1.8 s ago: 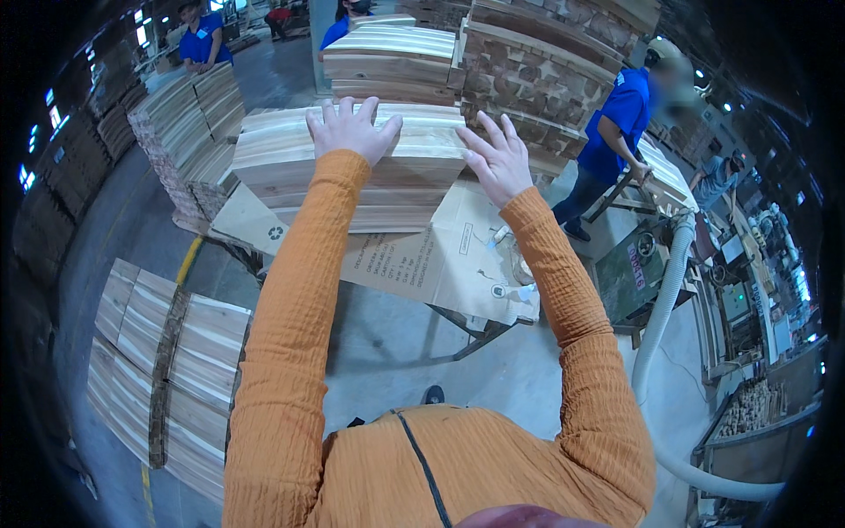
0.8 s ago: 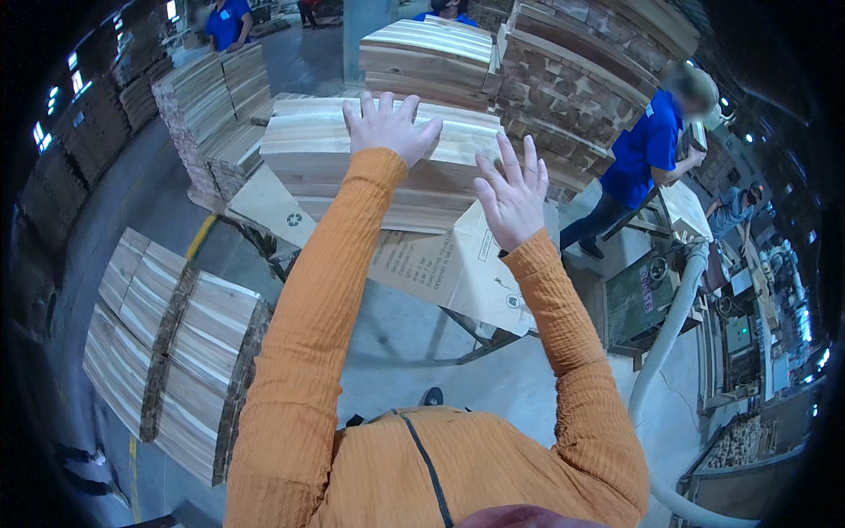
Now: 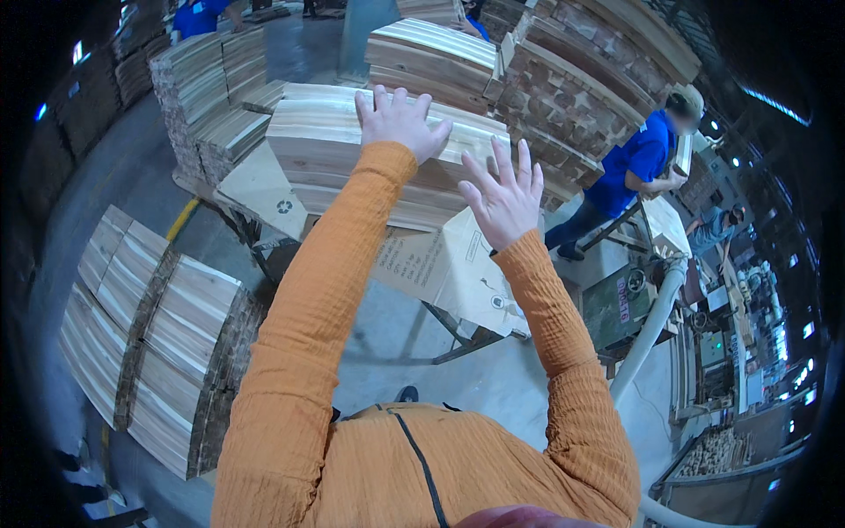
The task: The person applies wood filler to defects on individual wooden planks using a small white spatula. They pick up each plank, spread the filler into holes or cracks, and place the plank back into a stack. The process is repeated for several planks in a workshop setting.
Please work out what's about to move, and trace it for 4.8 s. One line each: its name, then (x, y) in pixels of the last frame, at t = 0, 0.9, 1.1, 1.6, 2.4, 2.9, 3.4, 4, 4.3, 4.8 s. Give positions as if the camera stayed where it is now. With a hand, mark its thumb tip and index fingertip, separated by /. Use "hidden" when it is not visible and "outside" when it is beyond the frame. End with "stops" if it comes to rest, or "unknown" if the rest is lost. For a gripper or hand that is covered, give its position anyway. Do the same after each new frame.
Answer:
right hand: (465, 187)/(470, 158) (493, 195)/(508, 168) (492, 189)/(507, 163) (458, 178)/(485, 147) (490, 190)/(483, 165) unknown

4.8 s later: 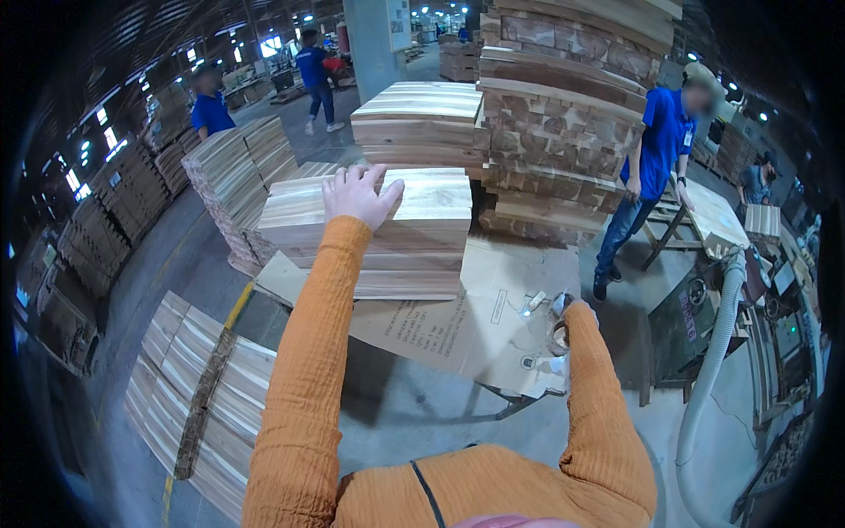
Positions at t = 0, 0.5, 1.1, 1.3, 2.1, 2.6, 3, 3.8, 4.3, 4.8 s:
right hand: (558, 311)/(574, 309) (560, 313)/(572, 309) (590, 322)/(600, 325) (563, 319)/(572, 315) (481, 202)/(479, 198) (473, 201)/(484, 199) (477, 201)/(483, 202) (456, 201)/(462, 202) (598, 284)/(599, 285) (617, 378)/(611, 382)

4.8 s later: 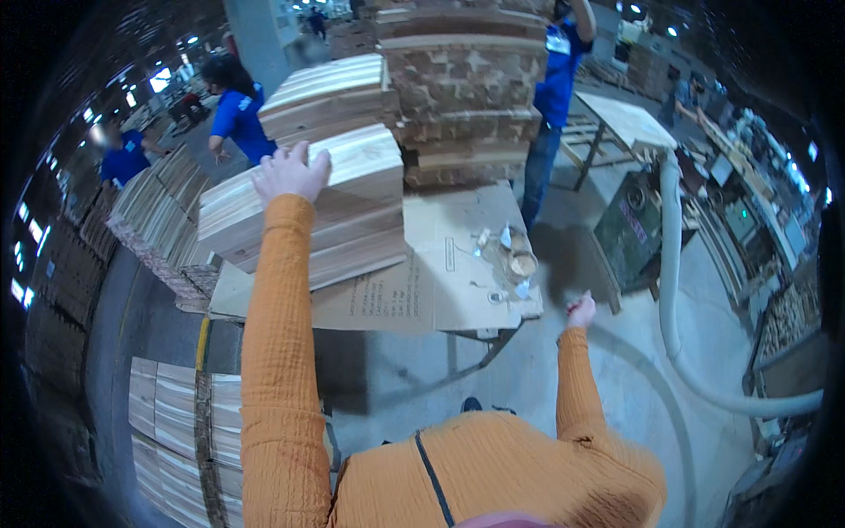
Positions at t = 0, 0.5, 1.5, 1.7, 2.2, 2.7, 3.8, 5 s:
small white glue bottle with nozzle: (523, 288) (523, 288) (516, 263) (494, 211) (428, 159) (415, 159) (411, 163) (429, 154)
left hand: (325, 154)/(302, 144) (325, 154)/(301, 143) (322, 161)/(299, 151) (322, 162)/(298, 153) (323, 170)/(300, 158) stops
right hand: (587, 290)/(583, 295) (528, 308)/(543, 295) (514, 267)/(516, 269) (499, 216)/(496, 216) (438, 142)/(433, 150) (419, 139)/(421, 152) (412, 147)/(414, 155) (431, 136)/(434, 148)

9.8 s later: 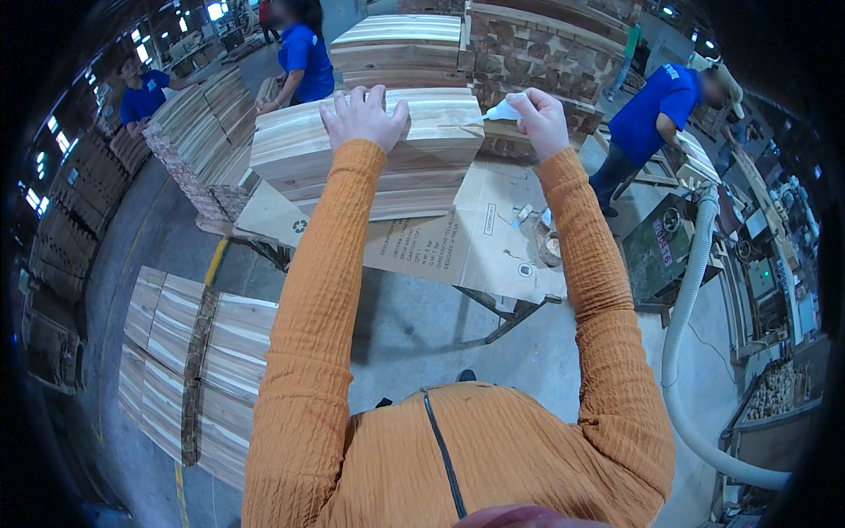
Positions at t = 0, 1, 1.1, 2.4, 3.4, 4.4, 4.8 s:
small white glue bottle with nozzle: (504, 110) (505, 241) (498, 243) stops
right hand: (509, 96)/(507, 107) (493, 247)/(497, 245) (486, 254)/(492, 251) (558, 210)/(561, 209) (480, 112)/(487, 112) (480, 118)/(495, 118) (475, 111)/(494, 110)

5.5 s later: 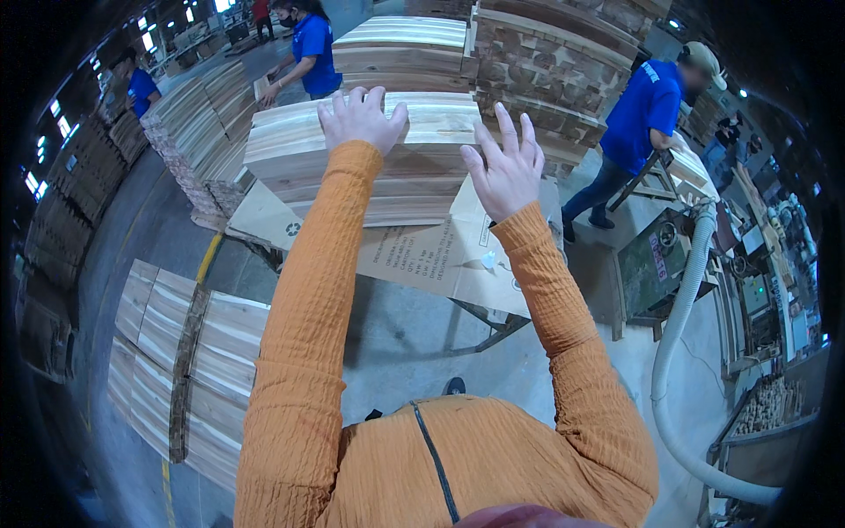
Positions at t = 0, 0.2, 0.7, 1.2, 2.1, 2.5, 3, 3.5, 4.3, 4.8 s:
small white glue bottle with nozzle: (488, 260) (488, 260) (488, 260) (487, 260) (545, 153) (535, 142) (533, 140) (531, 138) (527, 136) (514, 133)
right hand: (462, 155)/(479, 128) (451, 158)/(466, 129) (535, 207)/(527, 207) (484, 266)/(497, 252) (551, 149)/(547, 149) (540, 135)/(538, 139) (537, 132)/(536, 136) (535, 129)/(537, 135) (532, 127)/(531, 135) (521, 123)/(521, 131)

